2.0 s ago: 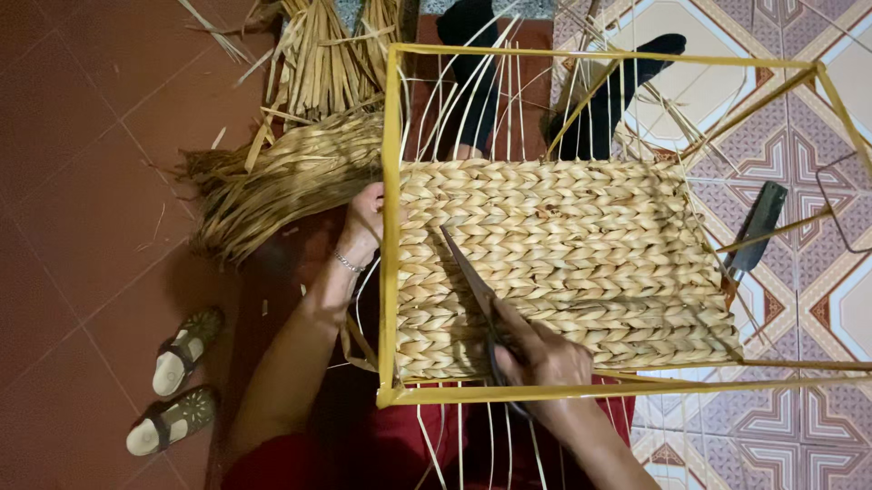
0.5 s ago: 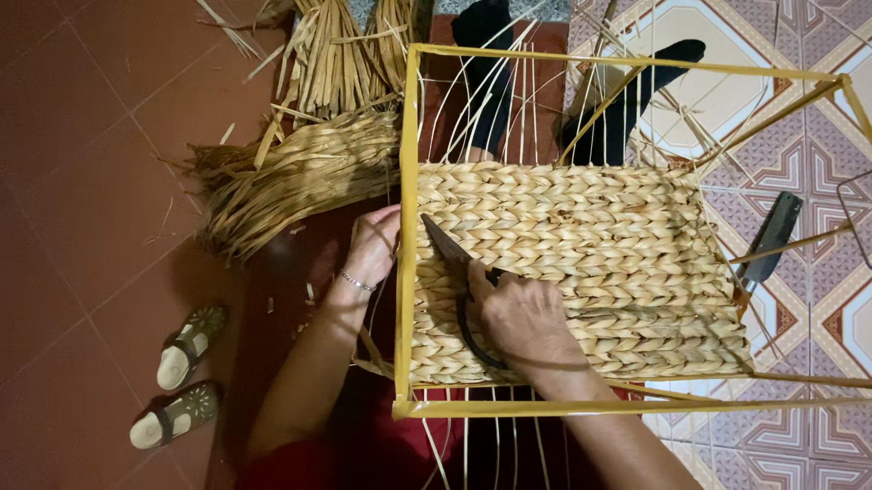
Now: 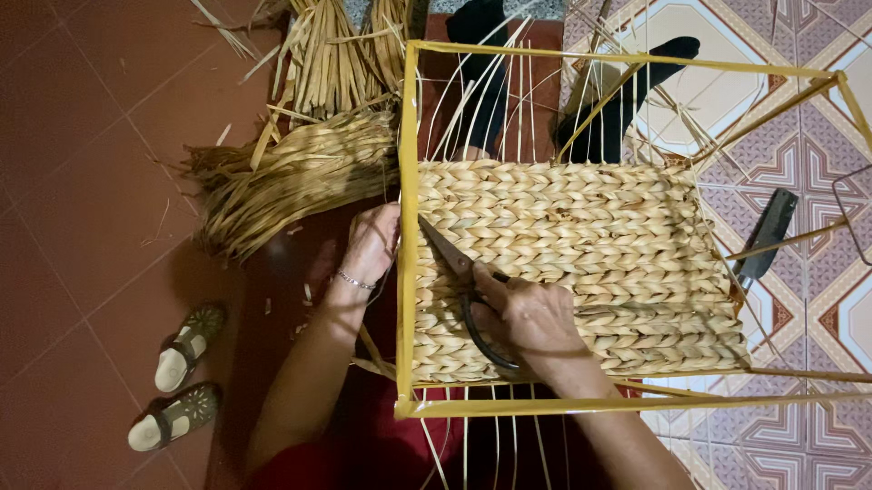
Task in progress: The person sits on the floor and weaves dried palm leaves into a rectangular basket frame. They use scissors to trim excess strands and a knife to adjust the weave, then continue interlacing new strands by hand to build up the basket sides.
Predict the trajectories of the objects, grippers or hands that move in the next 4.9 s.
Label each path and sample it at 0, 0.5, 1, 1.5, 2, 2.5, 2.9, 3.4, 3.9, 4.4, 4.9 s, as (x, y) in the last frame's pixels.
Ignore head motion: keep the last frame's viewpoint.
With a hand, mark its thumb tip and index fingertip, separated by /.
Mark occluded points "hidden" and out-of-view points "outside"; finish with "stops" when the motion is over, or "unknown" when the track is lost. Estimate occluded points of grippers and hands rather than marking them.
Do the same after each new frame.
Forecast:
yellow basket frame with woven base: (575, 269) (573, 267) (555, 270) (555, 265) (557, 264) (558, 251) (546, 255) (549, 266) (548, 267) (553, 263) (547, 247)
black-handled scissors: (469, 275) (459, 275) (506, 319) (576, 302) (580, 291) (597, 460) (683, 392) (625, 270) (615, 249) (687, 258) (692, 413)
left hand: (403, 209)/(406, 219) (406, 209)/(413, 205) (395, 205)/(401, 213) (403, 216)/(407, 210) (407, 222)/(399, 205) (346, 357)/(349, 350) (390, 371)/(366, 342) (350, 281)/(355, 269) (379, 257)/(384, 245) (382, 263)/(388, 252) (399, 265)/(404, 254)
right hand: (476, 307)/(480, 262) (492, 306)/(474, 272) (502, 331)/(503, 295) (577, 305)/(555, 331) (590, 283)/(549, 307) outside/(587, 458) (651, 429)/(674, 384) (610, 312)/(625, 264) (599, 297)/(611, 242) (654, 293)/(674, 258) (664, 432)/(688, 409)

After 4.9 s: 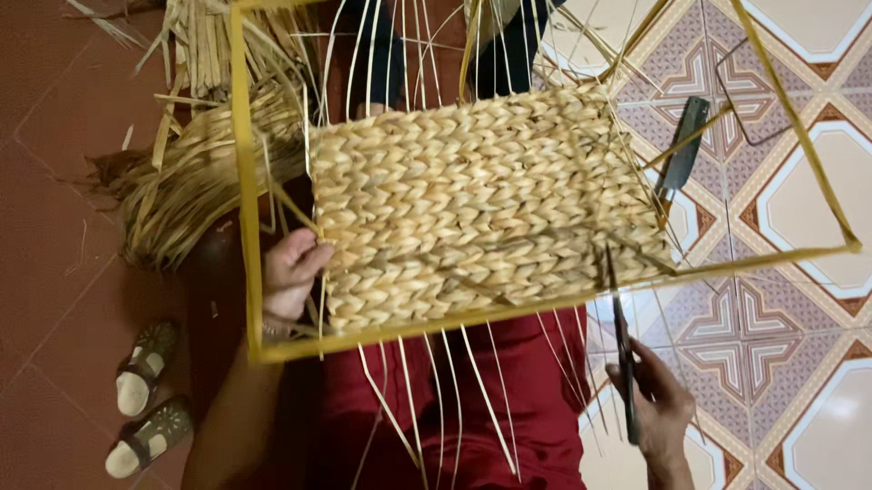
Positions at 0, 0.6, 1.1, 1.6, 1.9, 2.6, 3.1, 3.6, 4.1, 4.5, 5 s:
yellow basket frame with woven base: (480, 207) (486, 204) (467, 231) (480, 212) (492, 245) (522, 246) (539, 233) (521, 207) (532, 180) (523, 130) (539, 128)
black-handled scissors: (623, 347) (662, 410) (645, 410) stops
left hand: (329, 249)/(335, 237) (303, 312)/(304, 294) (337, 350)/(331, 333) (325, 316)/(316, 301) (315, 351)/(284, 352) (382, 341)/(363, 307) (349, 310)/(362, 289) (335, 242)/(328, 236) (339, 192)/(334, 210) (311, 122)/(315, 162) (270, 175)/(282, 170)
right hand: (614, 368)/(635, 342) (652, 440)/(676, 435) (788, 410)/(762, 392) (661, 359)/(663, 345) (658, 367)/(654, 341) (730, 310)/(728, 283) (751, 313)/(745, 283) (757, 273)/(717, 266) (786, 215)/(742, 228) (809, 122)/(761, 156) outside

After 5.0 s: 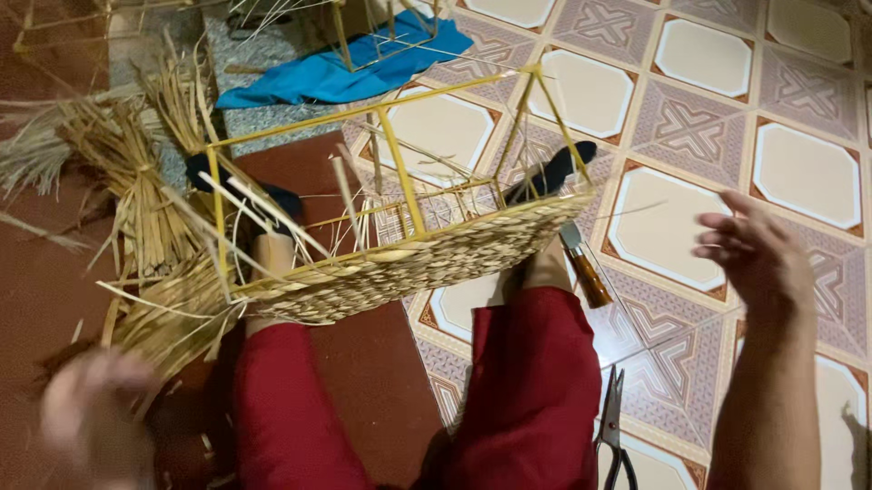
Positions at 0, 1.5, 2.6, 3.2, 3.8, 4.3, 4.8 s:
yellow basket frame with woven base: (409, 231) (444, 233) (436, 234) (428, 236) (428, 234) (432, 229) (436, 235)
left hand: (155, 339)/(171, 329) (646, 174)/(637, 171) (527, 278)/(504, 281) (521, 287)/(498, 273) (533, 242)/(537, 240) (513, 216)/(499, 219) (516, 124)/(520, 125)
right hand: (750, 213)/(723, 199) (592, 210)/(639, 143) (562, 265)/(570, 262) (545, 255)/(568, 259) (555, 243)/(571, 252) (622, 222)/(622, 192) (590, 226)/(604, 196)

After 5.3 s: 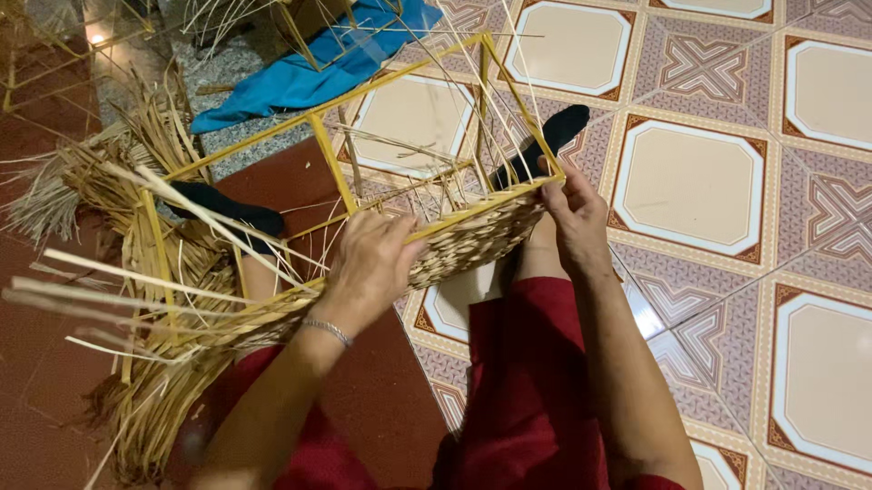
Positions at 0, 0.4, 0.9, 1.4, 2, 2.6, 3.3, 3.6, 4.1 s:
yellow basket frame with woven base: (375, 234) (378, 234) (376, 208) (384, 210) (380, 212) (384, 212) (379, 212) stops
black-handled scissors: hidden hidden (643, 423) (640, 446) (665, 465) (558, 308) (543, 282) (539, 271) (542, 264)
left hand: (425, 242)/(415, 219) (422, 221)/(406, 226) (435, 190)/(416, 181) (470, 196)/(454, 178) (475, 195)/(475, 177) (476, 195)/(479, 177) (467, 207)/(481, 181) (468, 206)/(482, 178) (469, 205)/(484, 174)
right hand: (544, 186)/(544, 163) (543, 164)/(551, 142) (639, 388)/(659, 376) (622, 467)/(657, 455) outside/(672, 471) (554, 345)/(573, 298) (545, 322)/(560, 275) (539, 311)/(553, 267) (547, 306)/(558, 259)

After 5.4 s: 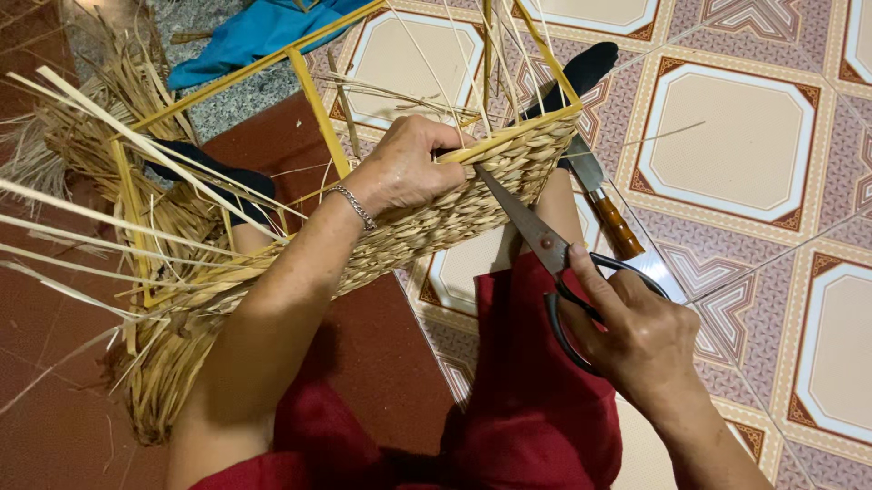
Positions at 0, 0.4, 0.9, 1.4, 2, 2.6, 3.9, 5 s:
yellow basket frame with woven base: (362, 197) (365, 198) (371, 199) (362, 204) (343, 202) (351, 194) (310, 211) (280, 227)
black-handled scissors: (556, 256) (538, 249) (614, 318) (679, 377) outside stops
left hand: (458, 172)/(475, 154) (462, 182)/(477, 164) (474, 173)/(489, 148) (461, 124)/(438, 59) (244, 403)/(237, 375) (217, 319)/(191, 304) (201, 276)/(165, 210) (134, 308)/(131, 295)
right hand: (563, 300)/(573, 247) (544, 282)/(558, 238) (624, 357)/(643, 309) (672, 407)/(696, 384) (554, 296)/(557, 280) (302, 248)/(280, 189) (223, 287)/(177, 198) (220, 290)/(210, 277)

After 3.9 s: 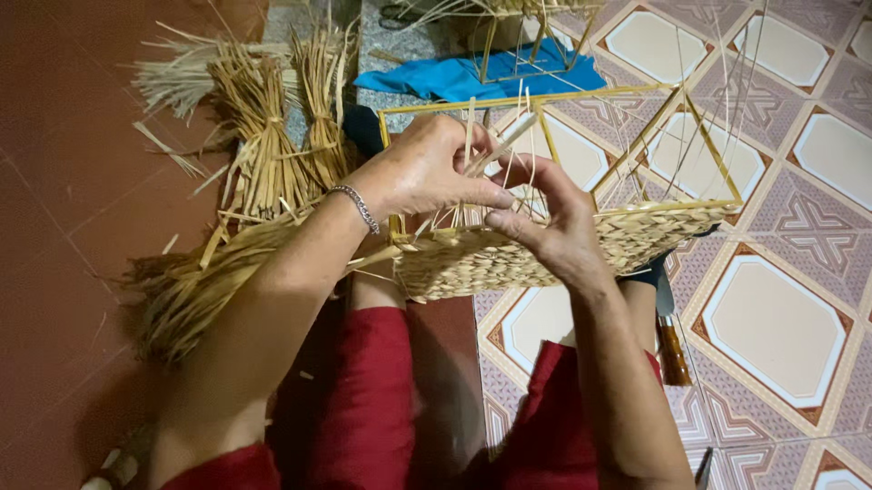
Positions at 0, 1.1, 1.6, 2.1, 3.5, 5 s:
left hand: (503, 209)/(489, 157) (472, 202)/(467, 193) (455, 255)/(444, 250) (426, 229)/(435, 230) (381, 101)/(399, 79) (433, 247)/(437, 234)
right hand: (489, 224)/(507, 154) (495, 224)/(500, 213) (483, 245)/(484, 239) (495, 242)/(501, 255) (571, 241)/(587, 202) (542, 230)/(541, 186)

